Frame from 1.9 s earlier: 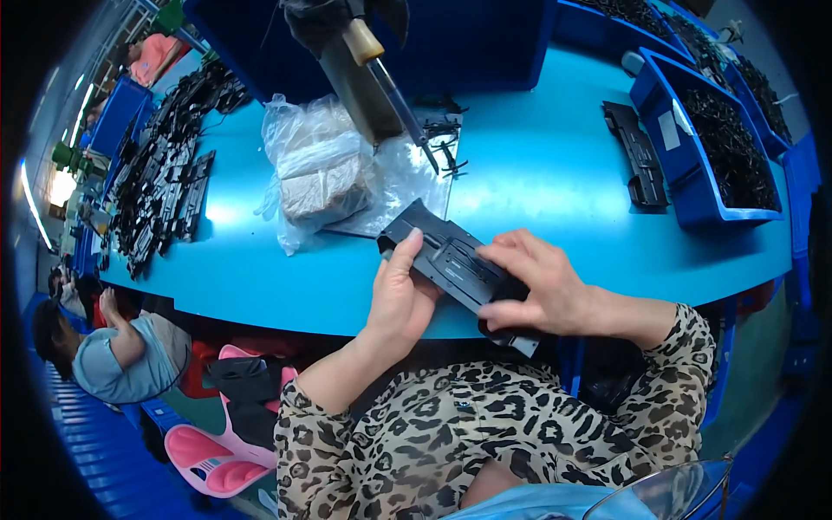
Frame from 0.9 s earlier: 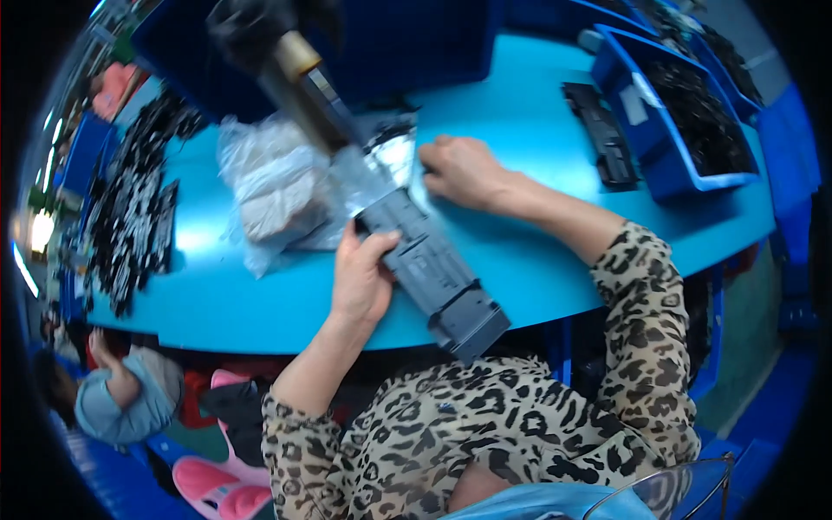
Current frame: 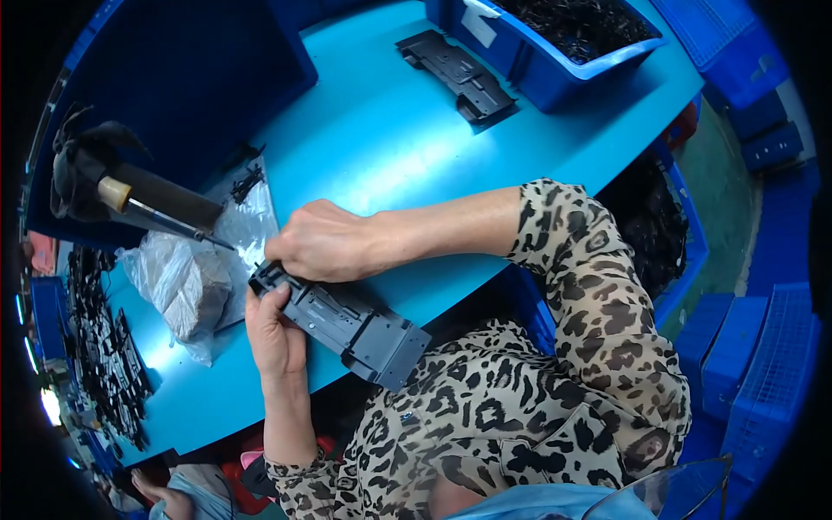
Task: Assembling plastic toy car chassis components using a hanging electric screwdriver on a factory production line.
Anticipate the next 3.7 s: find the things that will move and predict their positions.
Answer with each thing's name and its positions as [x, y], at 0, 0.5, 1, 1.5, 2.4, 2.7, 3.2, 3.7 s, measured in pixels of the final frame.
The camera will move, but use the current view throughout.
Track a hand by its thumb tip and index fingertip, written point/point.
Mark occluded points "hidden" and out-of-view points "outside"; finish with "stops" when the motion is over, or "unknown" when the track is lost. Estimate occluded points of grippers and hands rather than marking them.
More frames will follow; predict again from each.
small black plastic suspension piece: [270, 270] [275, 265] [269, 286] [276, 285] [275, 288] [275, 292] [278, 293] [292, 282]
left hand: [287, 286]/[274, 256] [305, 291]/[295, 258] [310, 291]/[300, 257] [313, 300]/[301, 259] [314, 305]/[310, 266] [313, 305]/[309, 268] [308, 307]/[306, 270] [294, 287]/[300, 267]
right hand: [298, 261]/[293, 256] [308, 262]/[290, 254] [309, 274]/[291, 267] [311, 274]/[296, 268] [312, 275]/[299, 272] [314, 280]/[295, 273] [318, 289]/[295, 274] [328, 254]/[314, 244]

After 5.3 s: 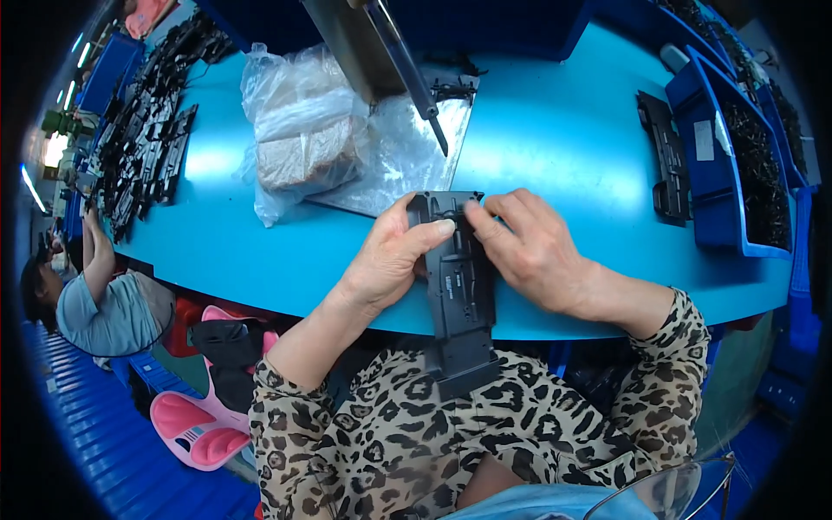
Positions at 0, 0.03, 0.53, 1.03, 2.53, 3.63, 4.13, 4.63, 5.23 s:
black plastic toy car chassis: [458, 289] [462, 289] [520, 283] [498, 263] [466, 282] stops
left hand: [452, 222]/[455, 204] [453, 220]/[455, 204] [468, 227]/[480, 200] [433, 203]/[448, 208] [381, 186]/[410, 195] stops
right hand: [497, 243]/[481, 210] [496, 244]/[481, 211] [487, 242]/[484, 196] [491, 202]/[476, 191] [484, 164]/[481, 177] [485, 159]/[474, 168] stops

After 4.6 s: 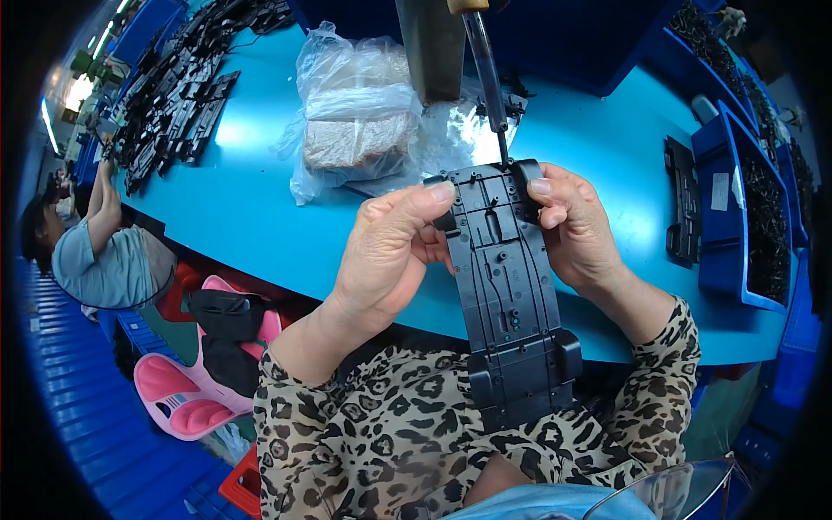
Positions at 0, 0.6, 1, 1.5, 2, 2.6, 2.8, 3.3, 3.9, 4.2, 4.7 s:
black plastic toy car chassis: [507, 290] [504, 288] [504, 287] [504, 291] [504, 289] [500, 291] [499, 290] [490, 276] [473, 252] stops
left hand: [440, 185]/[463, 202] [437, 183]/[460, 199] [437, 181]/[459, 199] [438, 182]/[460, 199] [438, 179]/[463, 196] [437, 178]/[462, 195] [436, 176]/[461, 192] [434, 171]/[456, 183] [424, 137]/[434, 135] [429, 137]/[439, 134] [432, 137]/[442, 134]
right hand: [534, 183]/[521, 187] [533, 181]/[520, 187] [534, 179]/[516, 183] [536, 181]/[517, 184] [537, 179]/[519, 183] [541, 180]/[520, 184] [540, 179]/[520, 185] [530, 174]/[532, 189] [527, 145]/[523, 155] stops

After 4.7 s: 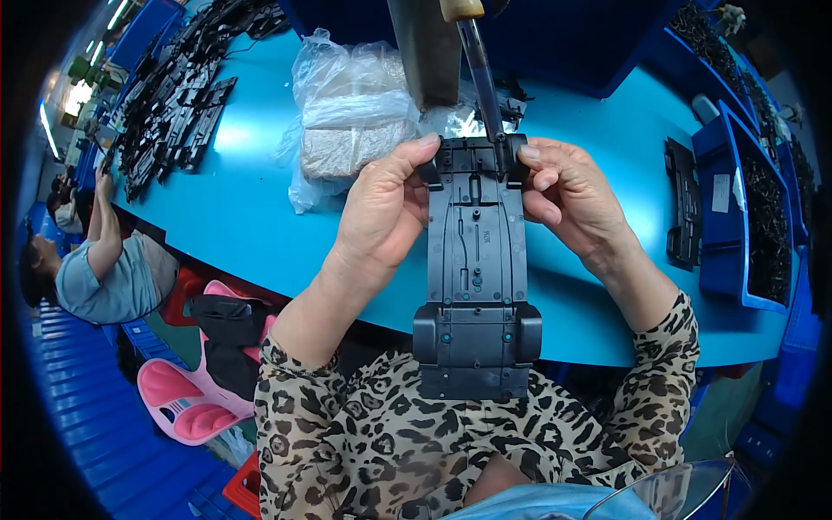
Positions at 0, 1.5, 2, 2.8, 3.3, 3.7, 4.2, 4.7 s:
black plastic toy car chassis: [476, 261] [474, 262] [473, 262] [472, 261] [472, 261] [475, 257] [493, 269] [533, 280]
left hand: [429, 145]/[440, 142] [425, 140]/[441, 142] [422, 140]/[438, 142] [419, 139]/[437, 142] [419, 138]/[440, 144] [419, 138]/[445, 144] [431, 158]/[461, 165] [460, 166]/[494, 183]
right hand: [528, 150]/[523, 159] [533, 150]/[523, 160] [531, 150]/[519, 161] [531, 150]/[520, 161] [530, 152]/[518, 160] [528, 152]/[517, 158] [535, 164]/[527, 174] [574, 169]/[562, 180]

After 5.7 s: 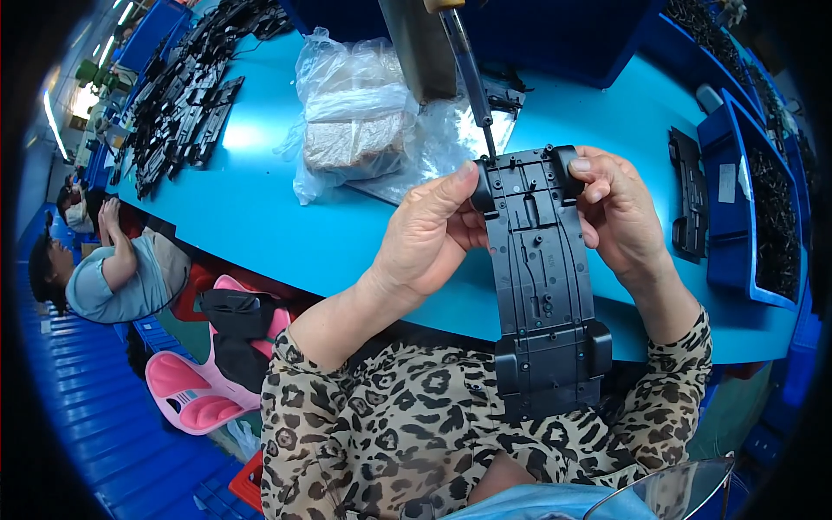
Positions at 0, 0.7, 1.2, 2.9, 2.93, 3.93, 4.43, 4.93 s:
black plastic toy car chassis: [541, 278] [542, 279] [543, 278] [541, 270] [541, 270] [534, 257] [533, 247] [535, 248]
left hand: [459, 162]/[502, 182] [459, 159]/[503, 182] [461, 164]/[500, 182] [464, 166]/[504, 187] [462, 165]/[503, 187] [456, 138]/[491, 149] [454, 128]/[485, 139] [452, 125]/[484, 134]
right hand: [580, 159]/[585, 189] [583, 158]/[590, 192] [584, 155]/[585, 185] [578, 158]/[563, 171] [576, 159]/[562, 172] [571, 139]/[565, 160] [570, 129]/[564, 149] [573, 123]/[568, 148]

